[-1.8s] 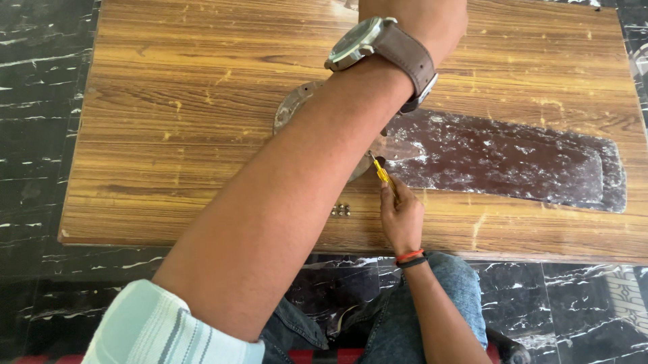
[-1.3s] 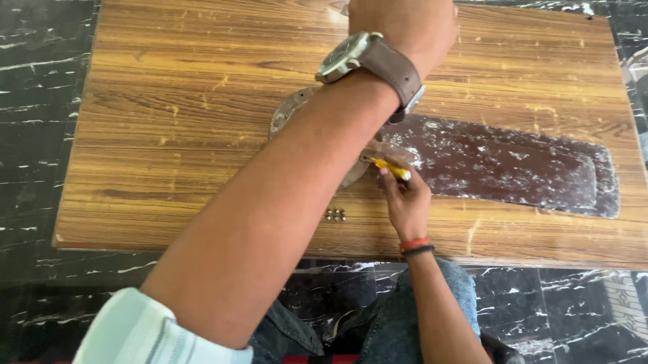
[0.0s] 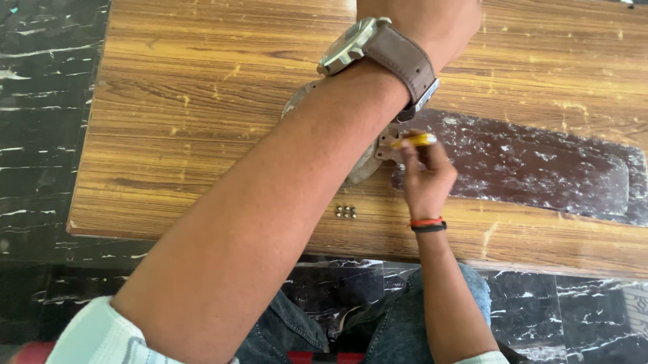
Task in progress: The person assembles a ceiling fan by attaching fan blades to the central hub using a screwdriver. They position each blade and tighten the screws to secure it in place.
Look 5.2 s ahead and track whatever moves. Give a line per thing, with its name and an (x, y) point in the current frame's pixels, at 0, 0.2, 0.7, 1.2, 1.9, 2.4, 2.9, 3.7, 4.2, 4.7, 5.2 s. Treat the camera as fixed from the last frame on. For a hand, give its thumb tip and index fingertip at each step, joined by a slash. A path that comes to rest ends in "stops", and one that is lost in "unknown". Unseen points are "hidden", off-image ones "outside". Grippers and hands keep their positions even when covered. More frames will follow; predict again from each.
yellow screwdriver: (413, 142) (430, 142) (368, 189) (365, 203) (378, 196) (420, 165) (389, 155) hidden hidden hidden (394, 157)
fan motor hub with downrod: (334, 132) (332, 133) (329, 127) (328, 129) (328, 133) (330, 128) (332, 131) (324, 123) (328, 122) (331, 123) (347, 138)
small metal screw: (353, 209) (353, 209) (353, 209) (352, 207) (359, 203) (394, 163) hidden hidden hidden hidden hidden
left hand: outside/(442, 23) outside/(441, 24) outside/(444, 15) outside/(444, 12) outside/(442, 7) outside/(451, 15) outside/(455, 21) outside/(471, 36) (474, 8)/(465, 35) (473, 10)/(463, 33) outside/(466, 10)
right hand: (405, 144)/(410, 139) (425, 140)/(430, 133) (369, 193)/(366, 186) (360, 210)/(359, 198) (366, 202)/(363, 197) (404, 163)/(400, 162) (394, 162)/(388, 146) (394, 163)/(398, 165) (390, 160)/(395, 157) (392, 165)/(398, 165) (392, 162)/(386, 146)

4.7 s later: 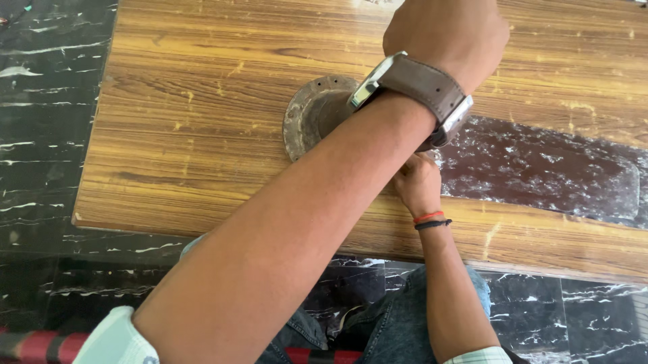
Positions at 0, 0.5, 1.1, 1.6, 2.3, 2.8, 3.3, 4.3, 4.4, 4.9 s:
yellow screwdriver: hidden (397, 159) (397, 157) (403, 159) (401, 157) (399, 157) (433, 151) (411, 149) (410, 149) (406, 148)
fan motor hub with downrod: (334, 123) (349, 138) (345, 135) (344, 136) (345, 136) (344, 136) (342, 137) stops
left hand: (475, 13)/(466, 35) outside/(468, 13) outside/(470, 45) outside/(461, 43) outside/(458, 46) outside/(458, 39) outside/(453, 44) outside/(460, 39) stops
right hand: (396, 167)/(401, 167) (395, 163)/(389, 147) (394, 161)/(395, 143) (392, 157)/(391, 141) (386, 155)/(391, 145) (388, 157)/(390, 144) (447, 139)/(438, 134) (416, 146)/(439, 116) (422, 152)/(437, 116) (419, 150)/(427, 124)

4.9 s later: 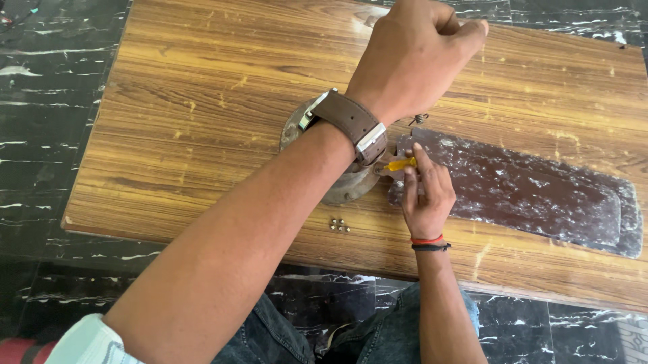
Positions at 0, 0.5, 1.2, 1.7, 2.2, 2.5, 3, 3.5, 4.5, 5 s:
yellow screwdriver: (399, 165) (398, 165) (399, 165) (399, 166) (398, 170) (398, 166) (432, 170) (422, 191) (405, 229) (409, 227)
small metal screw: (347, 230) (347, 230) (347, 230) (347, 230) (347, 230) (347, 230) (347, 230) (347, 230) (384, 177) (398, 172)
right hand: (412, 167)/(419, 143) (407, 166)/(419, 154) (414, 165)/(420, 160) (414, 166)/(420, 158) (403, 167)/(424, 168) (402, 169)/(418, 161) (456, 169)/(453, 156) (356, 234)/(358, 217) (390, 182)/(388, 176) (400, 178)/(398, 161)

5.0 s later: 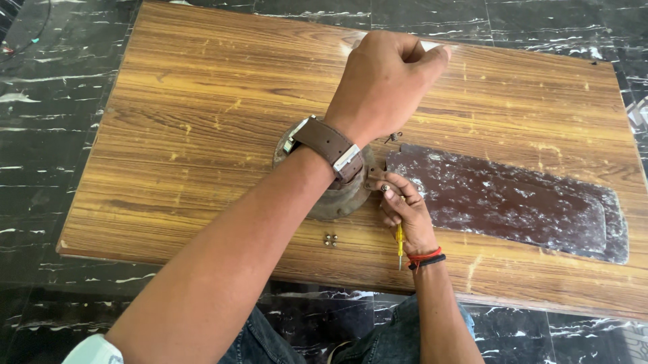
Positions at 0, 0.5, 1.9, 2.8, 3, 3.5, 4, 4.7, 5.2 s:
yellow screwdriver: (400, 241) (401, 239) hidden hidden hidden hidden (419, 196) (419, 160) (397, 163)
small metal screw: (386, 188) (385, 186) (379, 174) hidden hidden hidden hidden hidden hidden
left hand: (445, 52)/(420, 91) (443, 51)/(417, 93) (444, 61)/(420, 97) (466, 79)/(440, 114) (466, 75)/(444, 110) (463, 77)/(440, 111) (462, 77)/(441, 109) (465, 77)/(443, 107) (466, 75)/(445, 104)
right hand: (389, 193)/(387, 177) (389, 194)/(389, 180) (383, 178)/(386, 170) (382, 177)/(379, 174) (384, 177)/(381, 166) (379, 177)/(378, 167) (438, 161)/(432, 154) (425, 160)/(436, 142) (402, 162)/(411, 150)

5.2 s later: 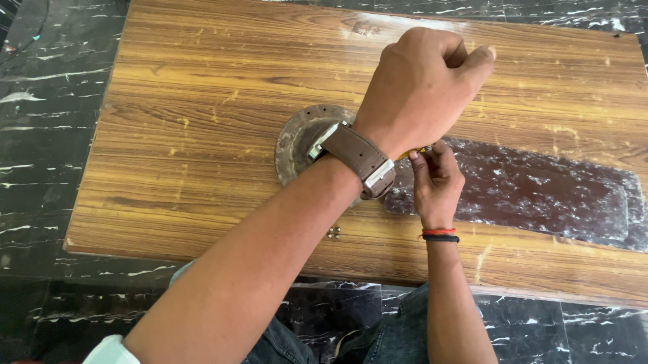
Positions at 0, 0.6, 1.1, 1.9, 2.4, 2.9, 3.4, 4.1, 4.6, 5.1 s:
fan motor hub with downrod: (327, 158) (328, 156) (329, 157) (332, 162) (332, 161) (327, 162) (330, 159) (355, 163) (341, 162) (337, 165)
left hand: (488, 56)/(464, 90) (489, 55)/(461, 91) (489, 55)/(462, 90) (446, 103)/(411, 143) (433, 98)/(446, 82) (442, 95)/(433, 120) (439, 99)/(424, 124) (393, 73)/(389, 114) (410, 76)/(399, 114) (409, 73)/(404, 110)
right hand: (415, 153)/(423, 140) (408, 157)/(416, 152) (407, 156)/(423, 154) (411, 157)/(419, 148) (411, 162)/(424, 150) (407, 159)/(416, 151) (414, 155)/(417, 150) (406, 156)/(416, 129) (410, 152)/(413, 134) (407, 154)/(409, 135)

